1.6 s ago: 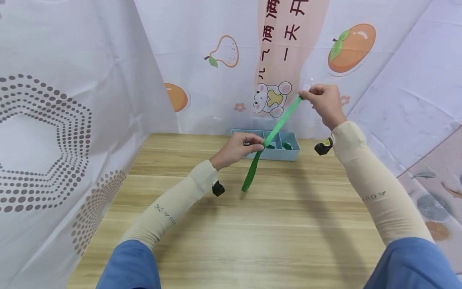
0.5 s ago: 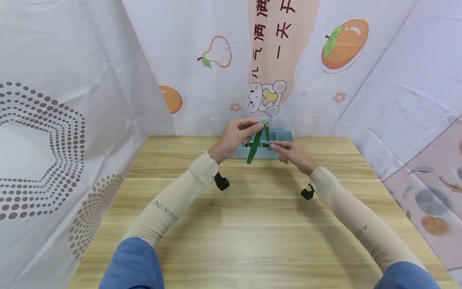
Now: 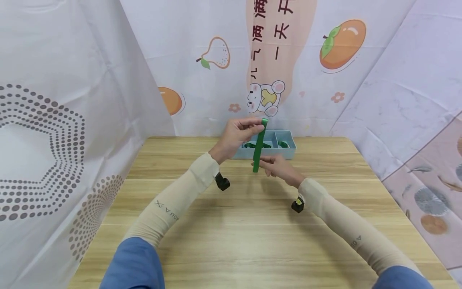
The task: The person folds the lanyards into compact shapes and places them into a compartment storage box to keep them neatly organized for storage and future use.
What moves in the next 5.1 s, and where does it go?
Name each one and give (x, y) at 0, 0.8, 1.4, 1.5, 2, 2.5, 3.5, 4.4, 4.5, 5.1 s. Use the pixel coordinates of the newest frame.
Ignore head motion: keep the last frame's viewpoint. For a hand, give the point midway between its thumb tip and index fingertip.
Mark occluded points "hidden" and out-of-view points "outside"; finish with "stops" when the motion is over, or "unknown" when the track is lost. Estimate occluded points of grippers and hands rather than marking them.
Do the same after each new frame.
left hand: (263, 125) (260, 124) (253, 120) (253, 121) (251, 118) (256, 122) (258, 123) (256, 149) stops
right hand: (254, 161) (253, 168) (250, 174) (249, 175) (248, 176) (258, 152) (255, 150) (264, 131) (263, 129) (262, 125)

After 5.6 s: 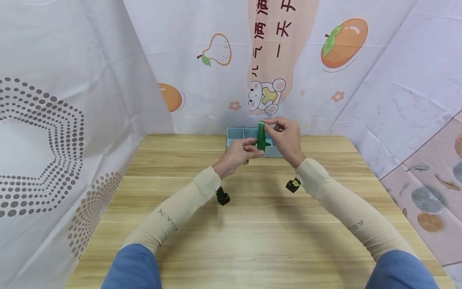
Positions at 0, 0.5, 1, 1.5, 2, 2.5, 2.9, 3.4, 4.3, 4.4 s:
green lanyard with white clip: (261, 136) (261, 135) (261, 133) (263, 133) (263, 136) (258, 140) (260, 141) (259, 146) stops
right hand: (262, 122) (263, 121) (263, 119) (265, 117) (265, 124) (257, 142) stops

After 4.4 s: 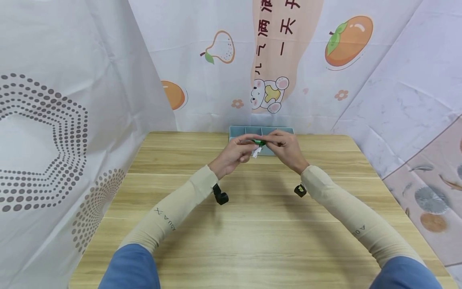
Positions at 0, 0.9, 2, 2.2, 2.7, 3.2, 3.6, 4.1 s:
left hand: (259, 142) (252, 143) (255, 142) (253, 142) (236, 141) (227, 143) stops
right hand: (263, 139) (260, 142) (253, 152) (253, 151) (255, 154) (257, 158) (257, 159) (254, 156)

